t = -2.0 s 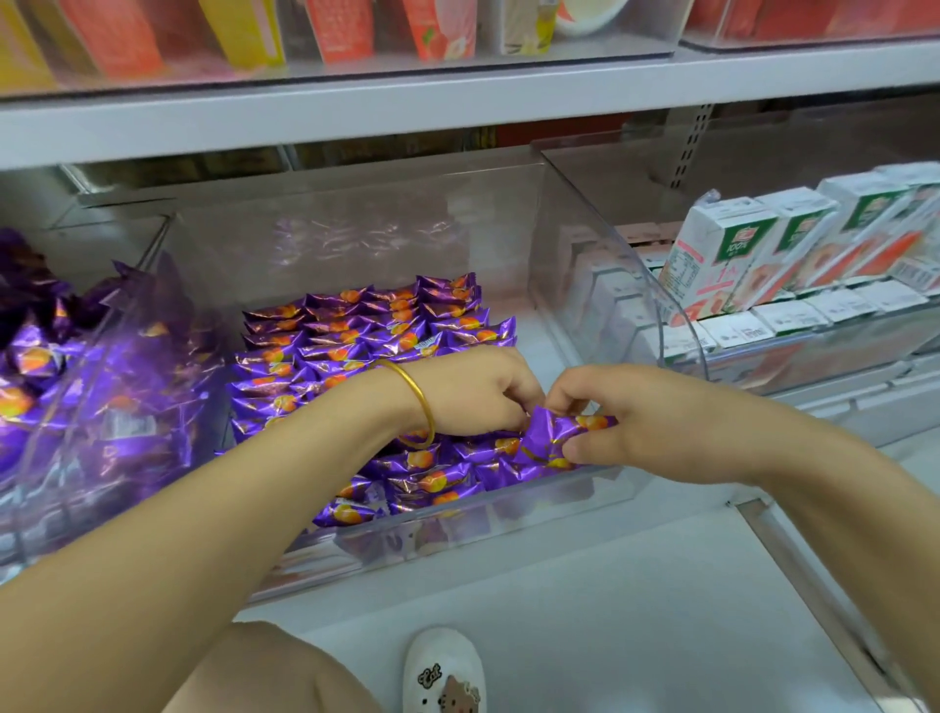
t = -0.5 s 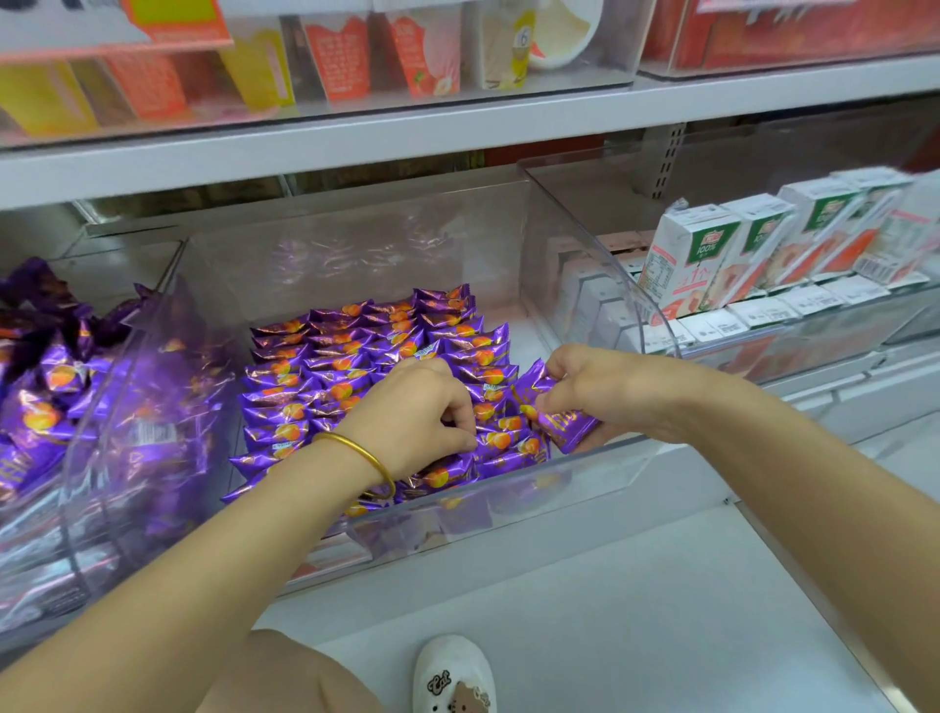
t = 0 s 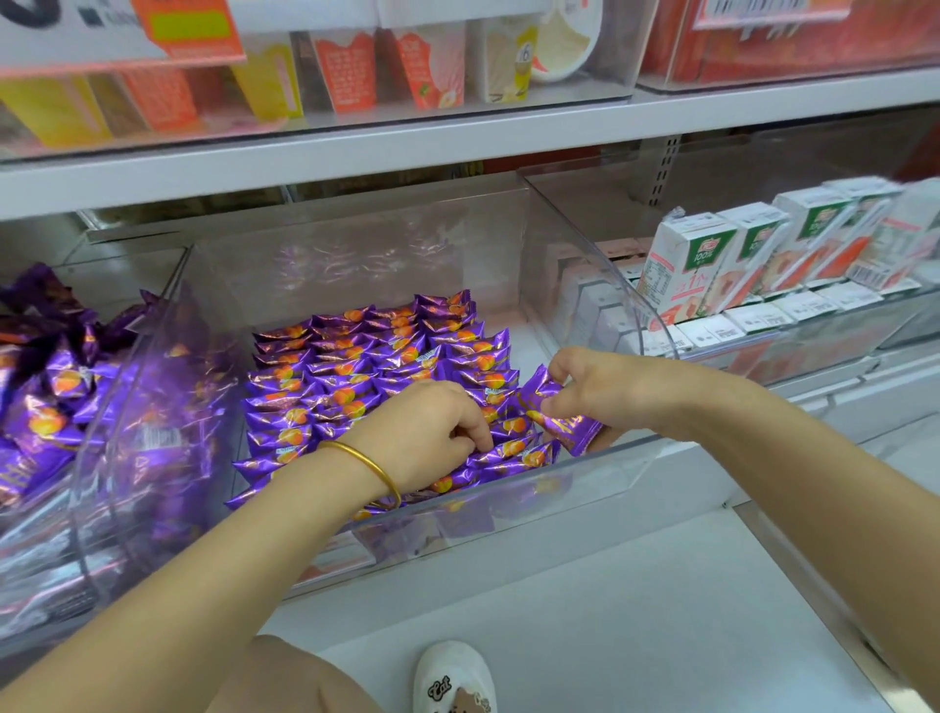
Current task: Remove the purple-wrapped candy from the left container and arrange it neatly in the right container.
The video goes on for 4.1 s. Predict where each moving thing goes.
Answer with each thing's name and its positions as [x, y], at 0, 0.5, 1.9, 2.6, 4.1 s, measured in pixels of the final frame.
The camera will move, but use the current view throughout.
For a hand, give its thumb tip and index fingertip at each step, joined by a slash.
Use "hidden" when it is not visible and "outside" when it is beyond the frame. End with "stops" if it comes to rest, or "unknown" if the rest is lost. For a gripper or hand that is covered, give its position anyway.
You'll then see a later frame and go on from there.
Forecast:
purple-wrapped candy: [558, 413] [518, 416] [509, 428] [502, 424] hidden
left hand: [477, 429]/[499, 435] [453, 432]/[503, 438] [482, 416]/[491, 414] [475, 433]/[488, 428] [39, 439]/[37, 362]
right hand: [535, 409]/[538, 393] [520, 419]/[498, 392] [536, 414]/[529, 412] [505, 433]/[509, 397] [106, 471]/[106, 389]

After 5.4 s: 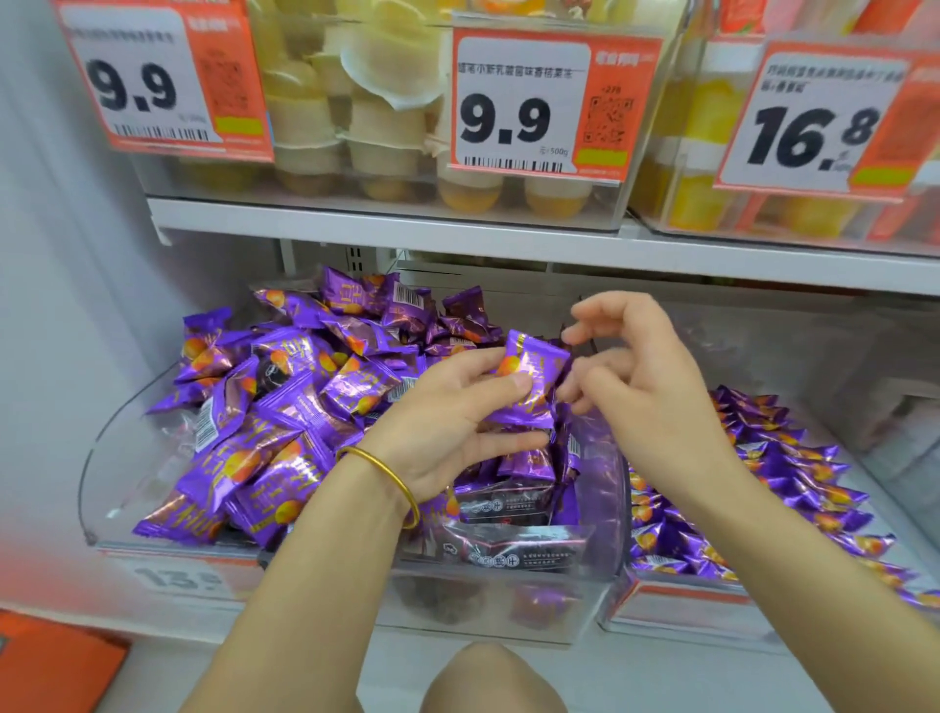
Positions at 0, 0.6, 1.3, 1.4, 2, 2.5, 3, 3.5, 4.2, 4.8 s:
bunch of purple-wrapped candies: [529, 381] [517, 382] [538, 395] [551, 389] [619, 385] [733, 415] [898, 396] [825, 406] [792, 412] hidden
left hand: [532, 377]/[545, 362] [491, 417]/[466, 362] [478, 360]/[491, 345] [488, 339]/[522, 325] [583, 367]/[608, 358] [727, 448]/[731, 378] [900, 426]/[856, 339] [820, 457]/[820, 433] [820, 459]/[814, 433] [824, 440]/[815, 389]
right hand: [579, 363]/[569, 312] [515, 385]/[511, 342] [582, 404]/[553, 370] [595, 405]/[563, 372] [646, 379]/[649, 338] [722, 466]/[707, 347] [900, 437]/[897, 380] [839, 421]/[826, 392] [825, 424]/[806, 395] [802, 402]/[803, 381]

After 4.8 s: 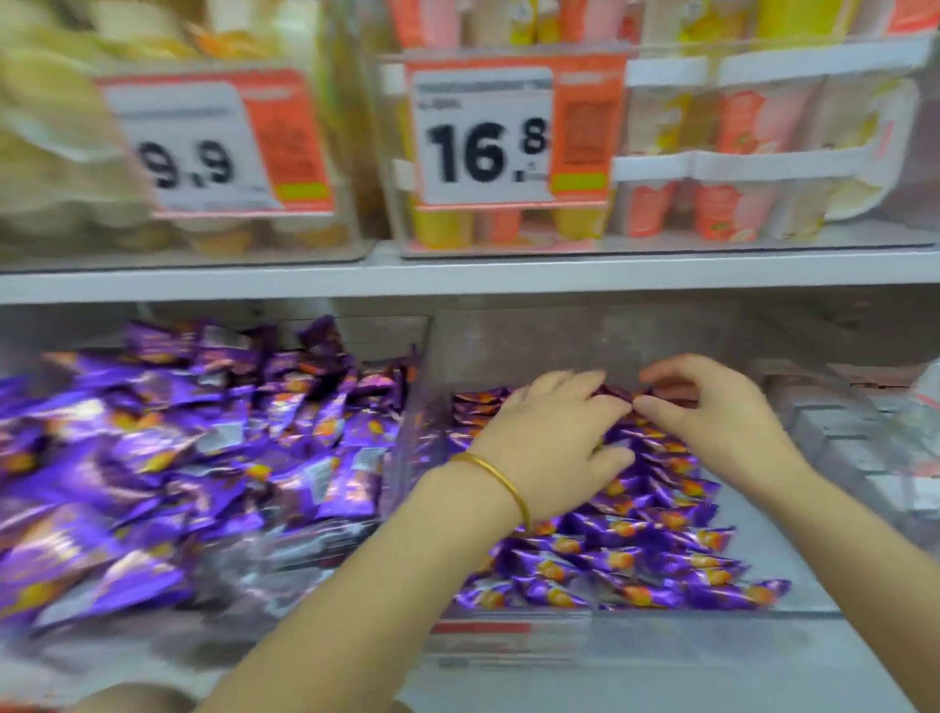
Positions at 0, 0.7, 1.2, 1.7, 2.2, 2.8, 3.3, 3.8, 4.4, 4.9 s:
bunch of purple-wrapped candies: hidden hidden [330, 445] [314, 419] [331, 398] [342, 394] [391, 371] [356, 390] [340, 411] [431, 415]
left hand: [628, 442]/[632, 388] [406, 509]/[406, 413] [325, 448]/[341, 412] [307, 417]/[332, 362] [304, 392]/[317, 364] [322, 404]/[353, 364] [329, 417]/[336, 392] [326, 393]/[346, 355] [353, 440]/[336, 357] [446, 438]/[420, 326]
right hand: [634, 400]/[634, 378] [415, 358]/[385, 332] [413, 391]/[374, 370] [341, 434]/[312, 373] [394, 335]/[395, 378] [365, 346]/[377, 371] [446, 320]/[421, 346] [369, 348]/[378, 380] [336, 474]/[347, 385] [434, 462]/[419, 359]

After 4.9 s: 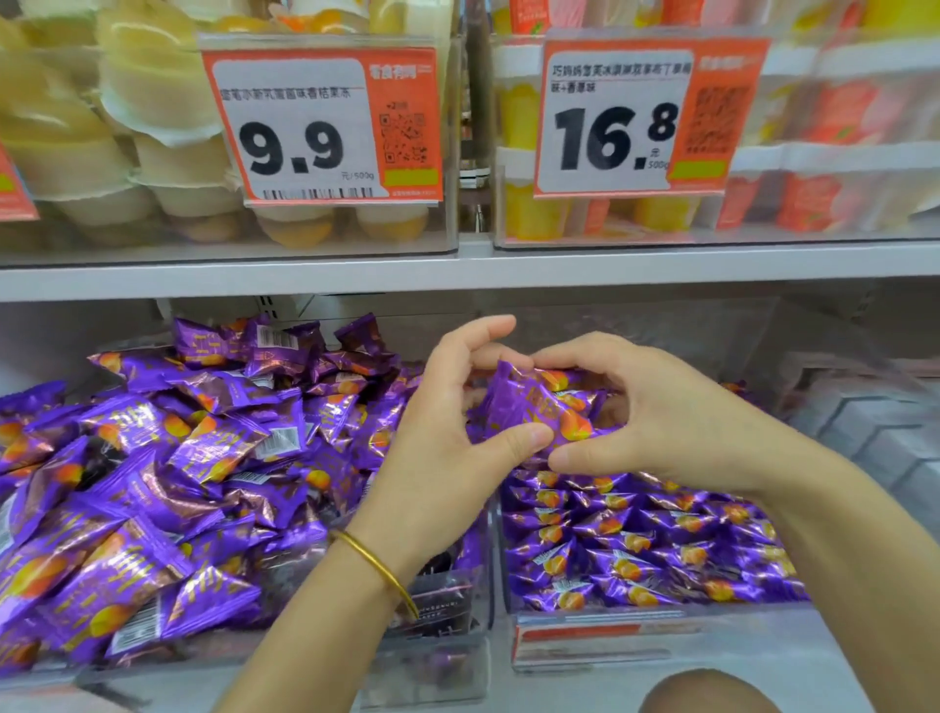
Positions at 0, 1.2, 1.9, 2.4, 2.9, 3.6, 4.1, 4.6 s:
bunch of purple-wrapped candies: [538, 410] [755, 428] [745, 440] [756, 445] hidden hidden hidden hidden
bunch of purple-wrapped candies: hidden hidden hidden hidden hidden hidden [346, 434] [365, 393]
left hand: [552, 435]/[524, 319] [742, 486]/[724, 440] [739, 488]/[721, 443] [737, 480]/[710, 435] [416, 407]/[431, 376] [312, 445]/[344, 402] [348, 448]/[339, 390] [303, 391]/[334, 367]
right hand: [537, 459]/[515, 354] [782, 450]/[752, 410] [776, 464]/[744, 416] [788, 452]/[756, 405] [490, 401]/[459, 356] [391, 464]/[384, 407] [354, 409]/[332, 410] [399, 348]/[395, 341]

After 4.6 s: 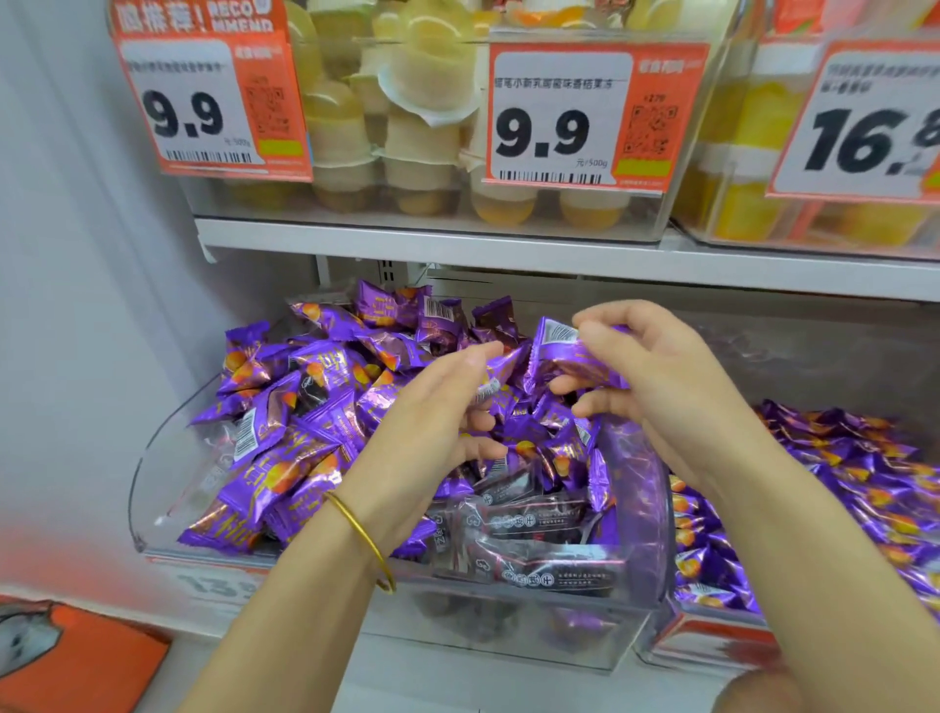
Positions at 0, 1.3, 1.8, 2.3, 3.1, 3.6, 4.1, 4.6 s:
bunch of purple-wrapped candies: [540, 368] [480, 376] [482, 371] [526, 388] [555, 383] [865, 422] outside outside
left hand: [489, 358]/[513, 339] [484, 378]/[470, 356] [483, 385]/[482, 332] [493, 341]/[537, 350] [582, 422]/[531, 347] [879, 463]/[888, 363] outside [918, 548]/[906, 521]
right hand: [578, 329]/[573, 323] [569, 427]/[548, 403] [563, 421]/[571, 414] [556, 374]/[568, 373] [574, 419]/[558, 336] [853, 489]/[810, 361] outside outside

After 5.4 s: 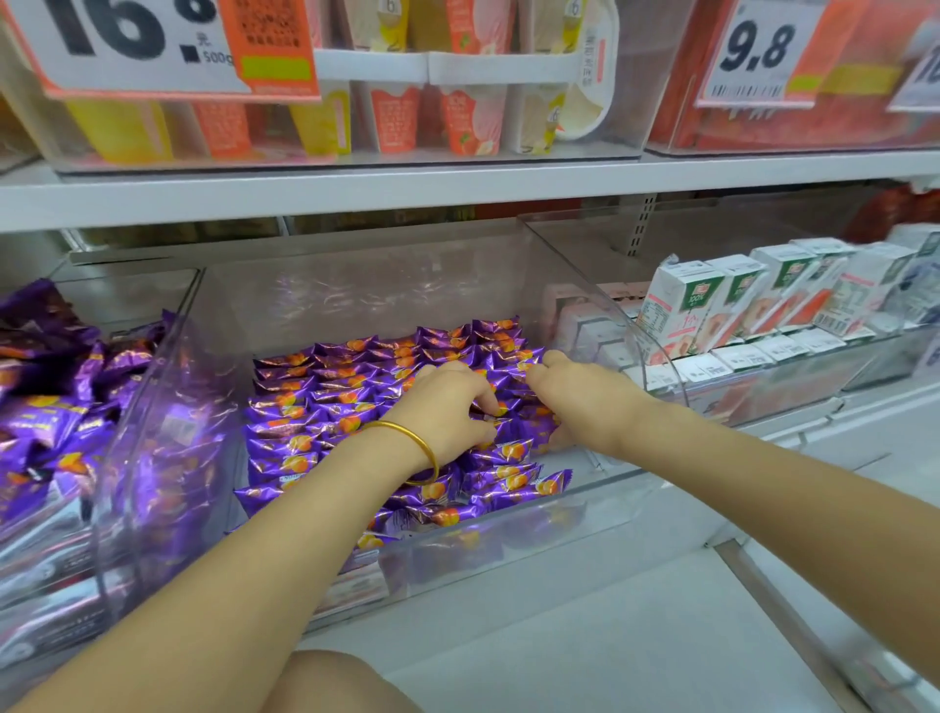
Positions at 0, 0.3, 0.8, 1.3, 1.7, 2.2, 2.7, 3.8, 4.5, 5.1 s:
left hand: [498, 420]/[500, 402] [465, 398]/[474, 379] outside outside outside outside outside outside outside outside
right hand: [551, 436]/[538, 387] [540, 429]/[533, 382] [19, 426]/outside outside outside outside outside outside outside outside

